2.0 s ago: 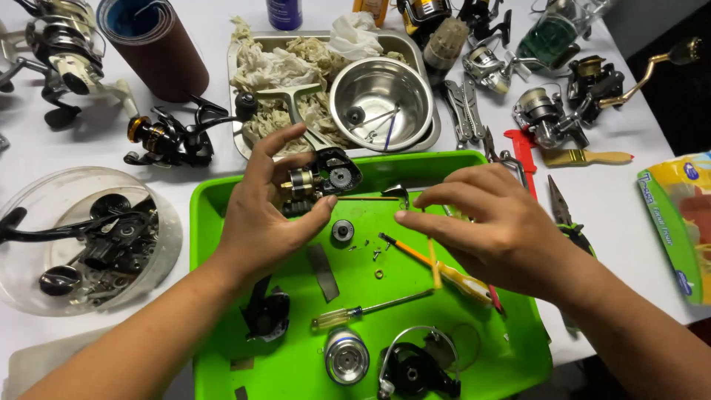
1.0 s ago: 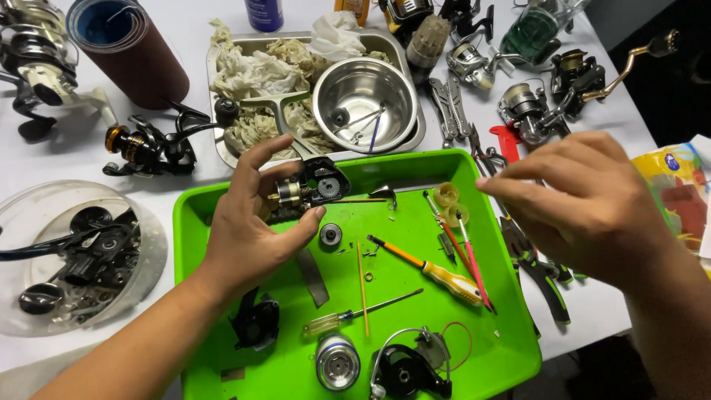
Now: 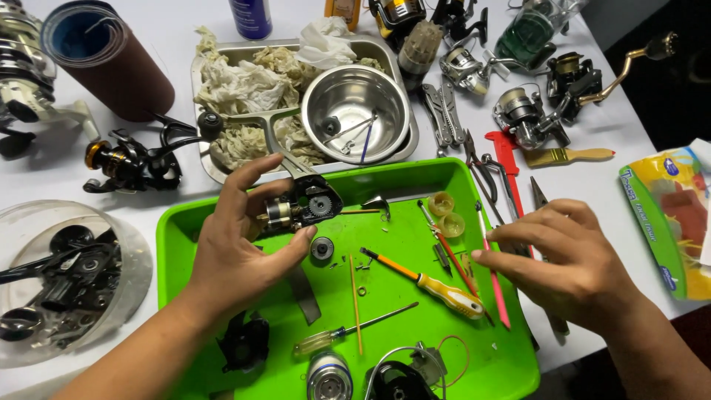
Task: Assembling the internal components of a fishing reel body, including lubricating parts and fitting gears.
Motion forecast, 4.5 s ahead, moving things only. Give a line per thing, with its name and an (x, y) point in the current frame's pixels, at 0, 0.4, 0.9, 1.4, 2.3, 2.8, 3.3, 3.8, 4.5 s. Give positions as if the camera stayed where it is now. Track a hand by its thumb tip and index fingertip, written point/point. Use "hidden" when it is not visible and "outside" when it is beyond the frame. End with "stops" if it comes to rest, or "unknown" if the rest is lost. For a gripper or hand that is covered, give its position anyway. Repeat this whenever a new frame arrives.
small pink-handled brush: (493, 269) (510, 229) (491, 227) (492, 226) (412, 172) (378, 196) (376, 200) (378, 206) (367, 218)
left hand: (312, 236)/(278, 162) (311, 237)/(276, 162) (312, 239)/(275, 163) (314, 241)/(277, 165) (316, 245)/(287, 168) stops
right hand: (501, 255)/(480, 256) (485, 235)/(489, 227) (471, 236)/(473, 222) (473, 234)/(473, 222) (396, 199)/(392, 158) (360, 212)/(358, 192) (359, 213)/(357, 199) (361, 211)/(354, 204) (344, 216)/(346, 209)

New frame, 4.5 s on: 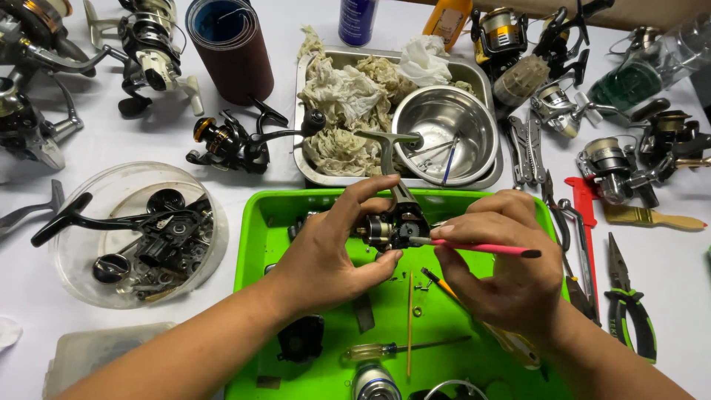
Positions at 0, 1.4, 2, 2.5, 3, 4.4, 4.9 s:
open fishing reel body with silver foot: (400, 224) (400, 226) (400, 227) (401, 225) (400, 223) (373, 191) (380, 198)
small pink-handled brush: (475, 247) (473, 246) (494, 247) (507, 240) (498, 236) (533, 328) (540, 337)
left hand: (396, 261)/(393, 181) (398, 263)/(395, 184) (396, 262)/(395, 182) (398, 263)/(393, 183) (399, 261)/(393, 180) (376, 221)/(345, 147) (383, 228)/(356, 152)
right hand: (438, 237)/(444, 232) (439, 236)/(446, 240) (456, 235)/(467, 239) (464, 229)/(478, 233) (457, 227)/(469, 230) (527, 334)/(520, 320) (571, 262)/(572, 248)

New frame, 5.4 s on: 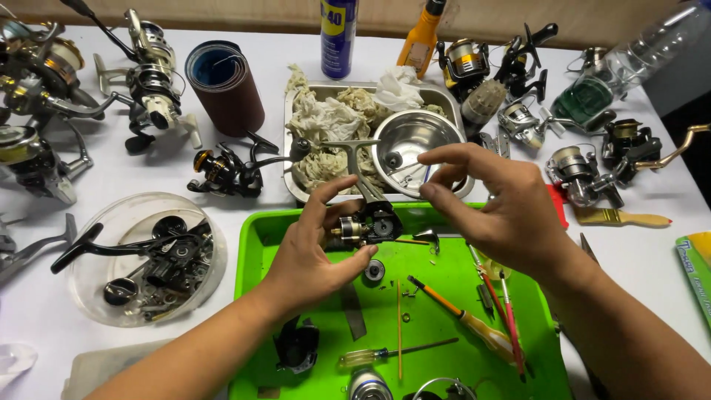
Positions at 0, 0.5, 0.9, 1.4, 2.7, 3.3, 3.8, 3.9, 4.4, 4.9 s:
open fishing reel body with silver foot: (373, 222) (382, 229) (383, 230) (373, 225) (378, 228) (385, 243) stops
thin wooden stick: (400, 331) (400, 331) (400, 331) (400, 331) (484, 203) (433, 211) (422, 221) (423, 220) (430, 211) (423, 218)
left hand: (374, 252)/(356, 182) (380, 262)/(364, 187) (381, 260)/(371, 200) (374, 253)/(354, 192) (378, 256)/(355, 189) (381, 267)/(373, 204) stops
right hand: (424, 194)/(422, 160) (397, 221)/(395, 173) (403, 216)/(397, 176) (414, 218)/(405, 189) (475, 210)/(477, 200) (415, 220)/(423, 205) (404, 230)/(411, 214) (407, 228)/(413, 213) (415, 222)/(418, 210) (412, 227)/(410, 214)

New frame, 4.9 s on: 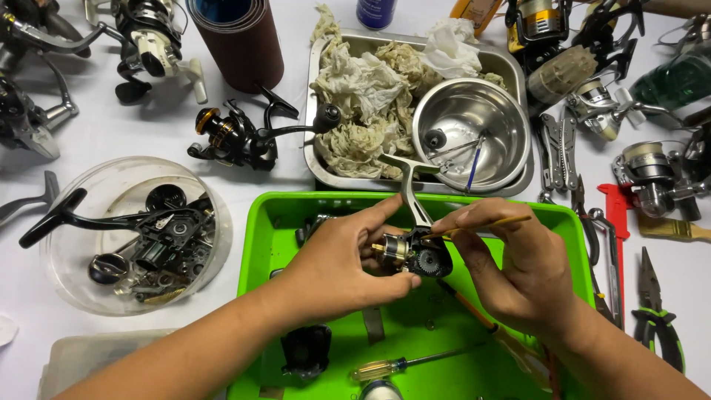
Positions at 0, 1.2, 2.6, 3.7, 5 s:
thin wooden stick: (475, 228) (476, 218) (477, 220) (482, 226) (469, 250)
right hand: (462, 239)/(464, 225) (456, 228)/(465, 220) (459, 231)/(470, 223) (463, 236)/(475, 227) (453, 258)/(464, 248)

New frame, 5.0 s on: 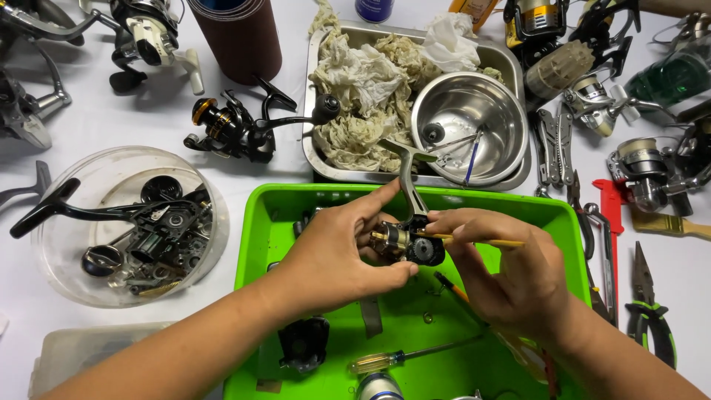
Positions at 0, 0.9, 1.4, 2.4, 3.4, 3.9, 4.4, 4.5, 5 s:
open fishing reel body with silver foot: (414, 239) (414, 239) (416, 240) (416, 232) (412, 221) stops
thin wooden stick: (469, 239) (465, 244) (472, 237) (483, 250) (502, 243) (502, 221) (501, 225) (500, 227) (483, 248)
left hand: (413, 271)/(401, 179) (413, 272)/(402, 179) (413, 272)/(401, 178) (412, 264)/(396, 178) (409, 255)/(395, 175) (398, 237)/(401, 183) stops
right hand: (452, 247)/(464, 237) (447, 249)/(455, 242) (456, 242)/(472, 235) (462, 253)/(468, 249) (477, 249)/(494, 238) (487, 233)/(500, 221) (484, 233)/(497, 225) (483, 236)/(494, 228) (460, 249)/(474, 251)

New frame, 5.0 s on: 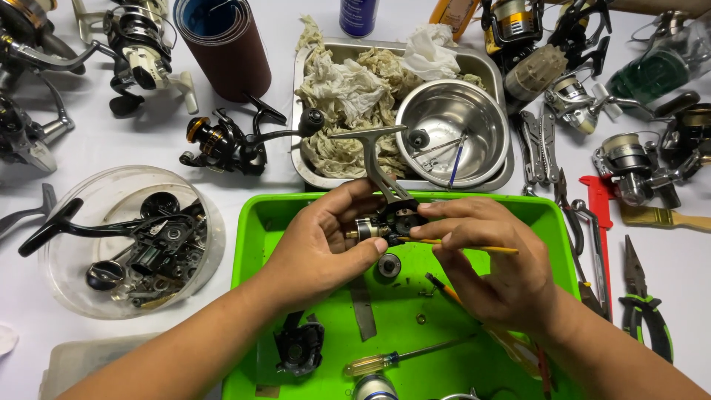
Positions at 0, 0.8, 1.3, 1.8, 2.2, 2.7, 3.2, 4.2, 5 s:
open fishing reel body with silver foot: (396, 219) (395, 219) (397, 218) (396, 218) (396, 219) (391, 211) stops
thin wooden stick: (459, 244) (457, 246) (458, 246) (458, 243) (459, 243) (477, 234) (492, 243) (483, 265) (491, 258)
left hand: (384, 244)/(385, 188) (385, 245)/(386, 189) (385, 244)/(387, 190) (387, 244)/(387, 191) (387, 244)/(389, 193) (378, 233)/(366, 178) (372, 223)/(357, 170) (366, 217)/(360, 163) (363, 219)/(363, 161)
right hand: (439, 247)/(449, 248) (437, 247)/(448, 245) (438, 246)/(449, 247) (441, 244)/(450, 247) (440, 243)/(448, 249) (458, 237)/(469, 234) (472, 244)/(483, 242) (443, 260)/(469, 261) (455, 254)/(487, 258)

